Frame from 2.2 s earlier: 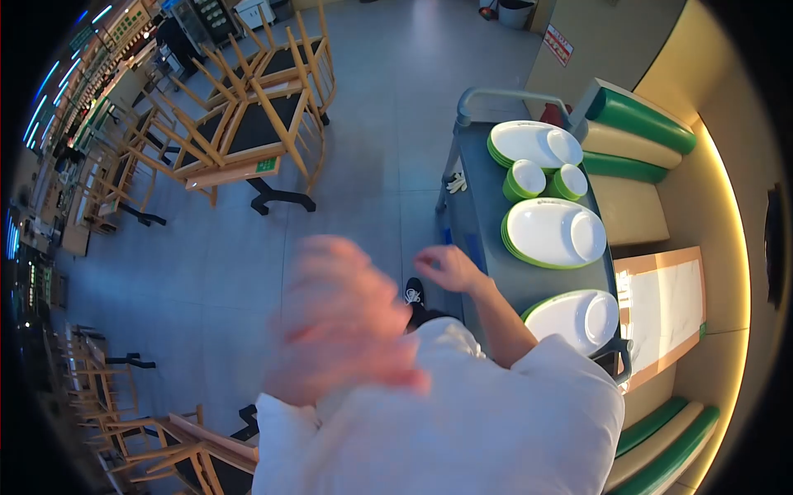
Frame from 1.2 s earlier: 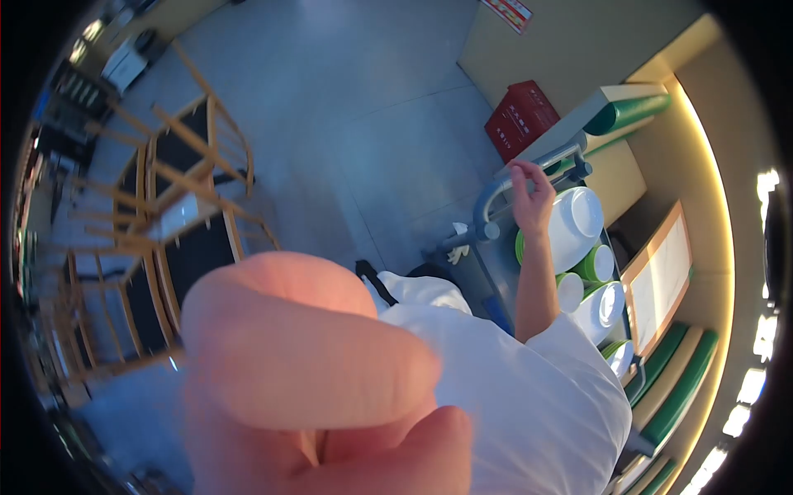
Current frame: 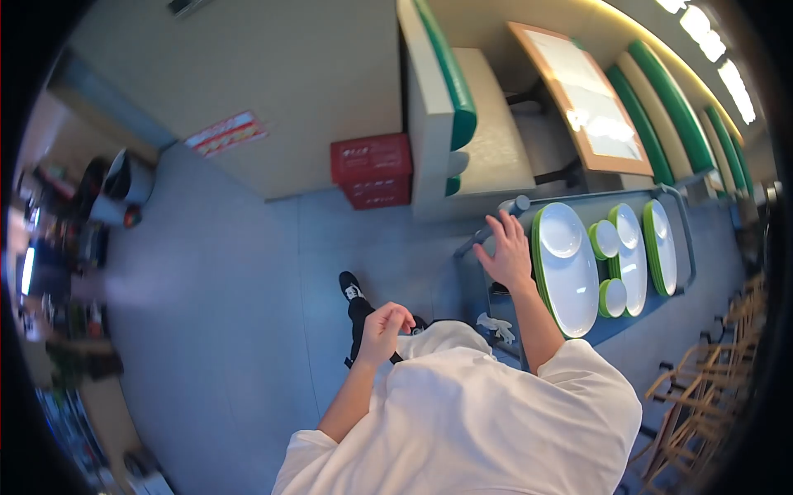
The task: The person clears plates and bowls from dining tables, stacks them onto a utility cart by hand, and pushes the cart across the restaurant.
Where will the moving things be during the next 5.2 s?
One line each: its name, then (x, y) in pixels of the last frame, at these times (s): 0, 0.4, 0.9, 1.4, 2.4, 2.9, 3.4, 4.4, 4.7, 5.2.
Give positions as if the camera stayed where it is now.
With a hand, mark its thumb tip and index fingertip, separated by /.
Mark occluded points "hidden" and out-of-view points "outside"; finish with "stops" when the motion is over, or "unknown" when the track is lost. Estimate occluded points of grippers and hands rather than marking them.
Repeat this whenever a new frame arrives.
gray utility cart: (592, 266) (592, 266) (603, 270) (603, 263) (629, 241) (639, 234) stops
stack of green and white oval plates: (565, 269) (565, 269) (565, 269) (565, 269) (565, 269) (565, 269) (565, 269) (605, 233) (597, 241) (596, 241)
left hand: (400, 306)/(408, 321) (396, 228)/(374, 236) (503, 245)/(506, 240) (542, 245)/(536, 238) (560, 182)/(561, 200) (575, 174)/(584, 183) (574, 185)/(573, 179) (603, 194)/(621, 185) stops
right hand: (481, 247)/(491, 217) (506, 228)/(517, 220) (549, 352)/(547, 357) (569, 320)/(556, 334) (598, 300)/(591, 307) (594, 266)/(591, 276) (578, 261)/(576, 276) (623, 272)/(624, 285) (610, 279)/(613, 297) (611, 274)/(614, 295)

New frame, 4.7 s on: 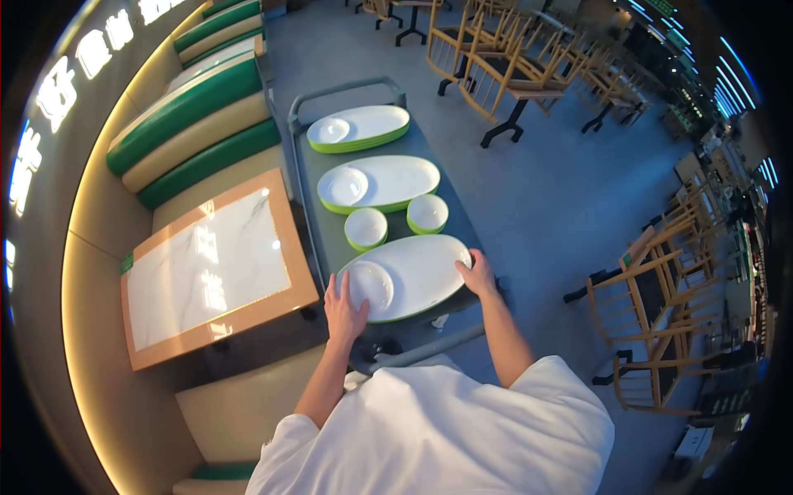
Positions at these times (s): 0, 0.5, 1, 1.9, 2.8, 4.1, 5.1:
gray utility cart: (389, 217) (389, 217) (389, 217) (389, 217) (387, 217) (422, 250) (497, 337)
left hand: (365, 303)/(345, 273) (363, 302)/(342, 274) (354, 299)/(327, 277) (356, 313)/(331, 289) (375, 360)/(371, 356) (420, 379)/(406, 372) (530, 453)/(511, 450)
right hand: (456, 263)/(469, 250) (454, 267)/(469, 251) (454, 268)/(470, 251) (473, 274)/(486, 253) (461, 323)/(471, 325) (514, 341)/(515, 337) (574, 394)/(574, 387)

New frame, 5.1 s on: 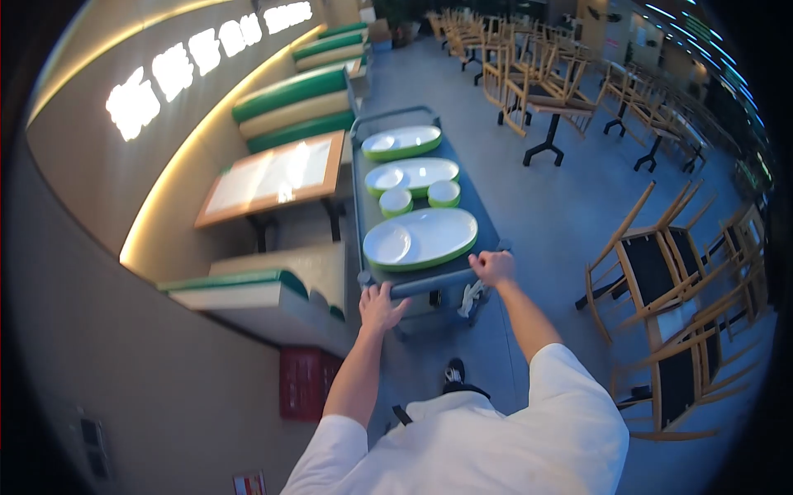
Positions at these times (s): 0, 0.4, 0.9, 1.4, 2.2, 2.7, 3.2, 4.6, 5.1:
gray utility cart: (418, 204) (422, 253) (449, 298) (490, 380) (474, 480) outside outside outside outside
left hand: (407, 300)/(389, 285) (399, 367)/(388, 346) (395, 407)/(382, 392) (420, 492)/(406, 475) outside outside outside outside outside
right hand: (471, 258)/(482, 265) (484, 326)/(493, 332) (487, 386)/(494, 388) (512, 472)/(519, 470) outside outside outside outside outside

